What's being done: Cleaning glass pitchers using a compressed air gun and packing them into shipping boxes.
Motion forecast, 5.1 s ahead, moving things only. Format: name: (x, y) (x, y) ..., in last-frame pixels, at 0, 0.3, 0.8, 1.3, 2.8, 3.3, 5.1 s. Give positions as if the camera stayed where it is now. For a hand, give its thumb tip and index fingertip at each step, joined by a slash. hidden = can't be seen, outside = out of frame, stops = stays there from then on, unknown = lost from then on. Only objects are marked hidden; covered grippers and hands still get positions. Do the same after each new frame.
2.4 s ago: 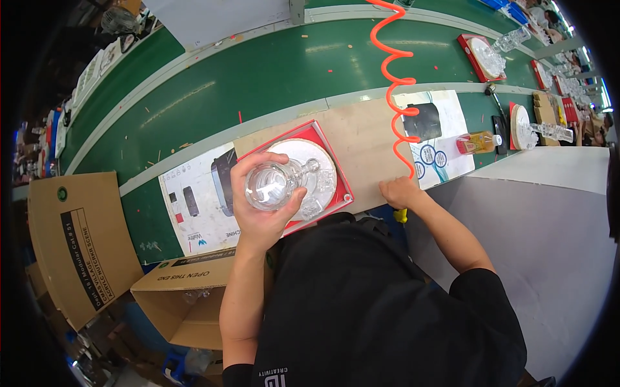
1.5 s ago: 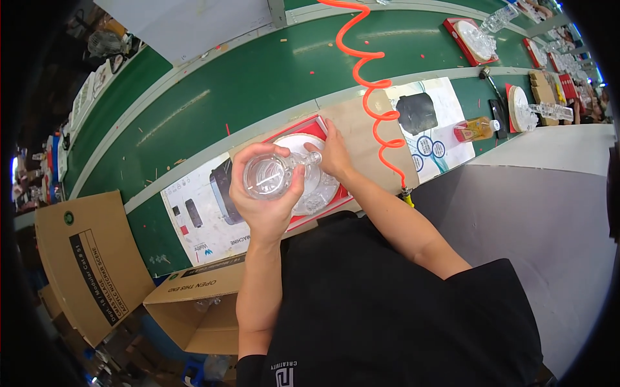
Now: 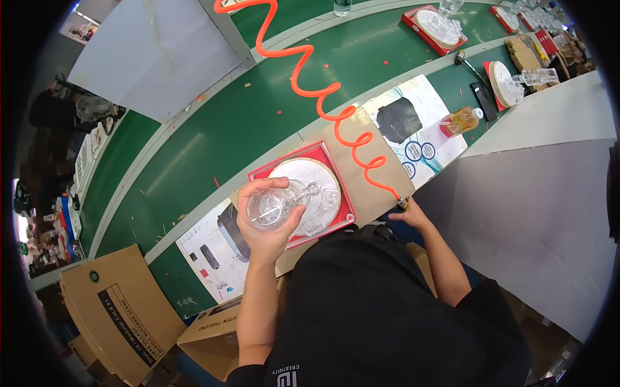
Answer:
clear acrylic nutcracker figure on red tray base: (294, 200) (290, 202) (299, 196) (303, 193) (308, 188) stops
yellow compressed air gun: (404, 205) (407, 232) (463, 243) (463, 203) (348, 235) (333, 232) (367, 216)
left hand: (304, 206)/(271, 181) (306, 209)/(273, 181) (321, 189)/(293, 165) (331, 188)/(299, 161) (305, 219)/(278, 188) (304, 222)/(279, 191) (304, 220)/(284, 194)
right hand: (391, 216)/(399, 195) (395, 224)/(392, 215) (464, 222)/(438, 212) (489, 170)/(422, 168) (356, 196)/(351, 195) (350, 186)/(344, 192) (367, 188)/(365, 194)

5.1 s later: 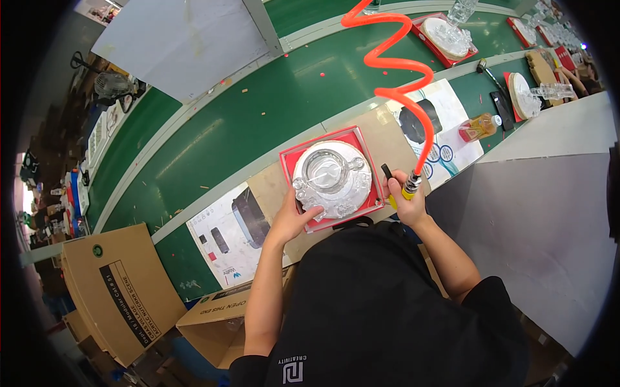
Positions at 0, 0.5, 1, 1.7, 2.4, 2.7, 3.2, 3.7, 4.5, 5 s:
clear acrylic nutcracker figure on red tray base: (329, 177) (327, 177) (327, 179) (333, 185) (333, 183) (329, 182) (330, 176) (279, 225) outside (257, 371)
yellow compressed air gun: (399, 196) (372, 215) (408, 173) (341, 124) (407, 131) (450, 203) (428, 204) (426, 199) hidden hidden
left hand: (322, 209)/(304, 181) (323, 209)/(306, 183) (323, 209)/(309, 186) (321, 218)/(301, 190) (320, 216)/(300, 188) (320, 214)/(300, 186) (352, 200)/(303, 152) (294, 218)/(216, 209) outside outside
right hand: (389, 181)/(386, 187) (359, 200)/(354, 204) (404, 151)/(398, 157) (324, 103)/(323, 111) (392, 112)/(381, 117) (438, 190)/(435, 194) (416, 206)/(420, 198) (420, 214)/(430, 215) (235, 297)/(235, 299) (265, 310)/(241, 307)

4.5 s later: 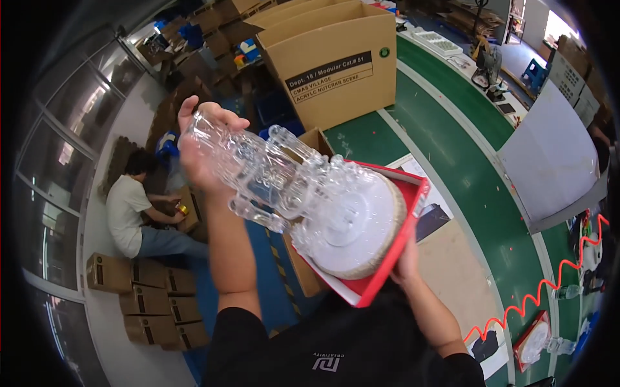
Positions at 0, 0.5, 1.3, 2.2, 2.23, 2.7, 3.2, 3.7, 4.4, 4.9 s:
clear acrylic nutcracker figure on red tray base: (310, 193) (300, 224) (312, 205) (335, 228) (336, 228) (336, 228) (341, 233) (346, 242) hidden hidden
open cardboard shipping box: (308, 266) (308, 266) (313, 206) (322, 200) (323, 199) (323, 195) (330, 196) (337, 201) (341, 206) (356, 231)
left hand: (174, 156)/(187, 102) (226, 168)/(231, 170) (279, 157)/(271, 154) (323, 182)/(316, 178) (324, 182)/(316, 178) (330, 193)/(323, 188) (338, 216)/(328, 200) (337, 238)/(329, 219) (305, 218)/(301, 200) (263, 223)/(247, 213)
right hand: (410, 221)/(389, 213) (364, 238)/(368, 214) (383, 237)/(378, 215) (381, 240)/(377, 218) (381, 240)/(377, 218) (377, 242)/(373, 220) (378, 242)/(375, 220) (377, 243)/(373, 221) (354, 217)/(361, 212) (375, 286)/(380, 273)

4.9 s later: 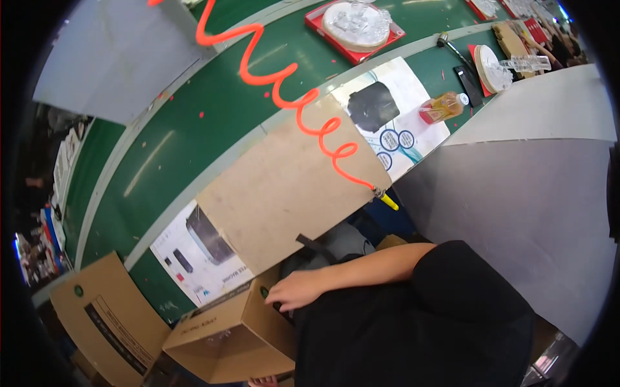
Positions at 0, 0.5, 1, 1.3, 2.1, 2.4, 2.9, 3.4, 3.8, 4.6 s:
clear acrylic nutcracker figure on red tray base: hidden hidden hidden (275, 379) (308, 363) (301, 348) (301, 348) hidden hidden hidden
yellow compressed air gun: (388, 201) (388, 201) (388, 201) (388, 201) (356, 229) (281, 346) outside (483, 273) (426, 222) (372, 230)
open cardboard shipping box: (234, 337) (241, 328) (245, 347) (278, 385) (302, 372) (288, 349) (288, 349) (288, 349) hidden hidden
left hand: outside (246, 374)/(241, 363) (241, 378)/(241, 373) outside (330, 371)/(329, 367) (324, 348)/(327, 345) (294, 339)/(288, 329) (316, 265)/(312, 265) (318, 257)/(315, 252) (312, 267)/(309, 266)
right hand: (284, 311)/(270, 302) (464, 200)/(457, 204) (432, 240)/(434, 247) (412, 222)/(417, 214) (329, 194)/(335, 193) (235, 314)/(255, 312) (158, 379)/(198, 373) (493, 138)/(458, 196) (418, 173)/(405, 182) (365, 203)/(362, 209)

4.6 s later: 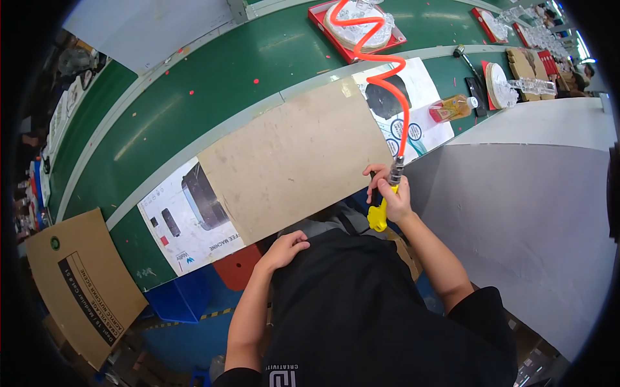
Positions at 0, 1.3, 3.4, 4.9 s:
yellow compressed air gun: (381, 209) (346, 234) (572, 222) (420, 204)
left hand: (308, 244)/(305, 243) (315, 227)/(313, 223) (300, 229)/(298, 227) (349, 239)/(357, 228)
right hand: (380, 180)/(374, 187) (342, 181)/(329, 197) (605, 157)/(597, 156) (417, 176)/(410, 178)

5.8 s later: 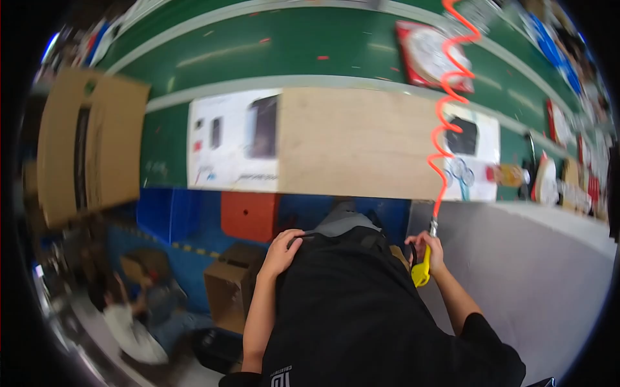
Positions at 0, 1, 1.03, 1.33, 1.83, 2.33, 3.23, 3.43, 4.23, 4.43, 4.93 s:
yellow compressed air gun: (423, 266) (303, 148) (300, 141) hidden hidden hidden (337, 191) (343, 199) (387, 206) (379, 189) (377, 185)
open cardboard shipping box: hidden (366, 303) (366, 303) (366, 303) (360, 306) (364, 304) (264, 363) (221, 347) (188, 268) (191, 258) (192, 250)
left hand: (300, 241)/(302, 235) (366, 297)/(367, 293) (368, 294)/(370, 290) (382, 278)/(384, 272) (360, 276)/(361, 279) (334, 295)/(332, 296) (278, 364)/(281, 366) (243, 363)/(244, 363) (202, 258)/(196, 249) (201, 251)/(197, 244) (203, 245)/(200, 239)
right hand: (426, 233)/(419, 244) (295, 155)/(304, 155) (290, 153)/(301, 153) (260, 180)/(269, 174) (215, 230)/(218, 221) (191, 227)/(192, 219) (320, 177)/(321, 178) (326, 179)/(327, 179) (379, 184)/(386, 180) (369, 171)/(382, 165) (363, 165)/(380, 160)

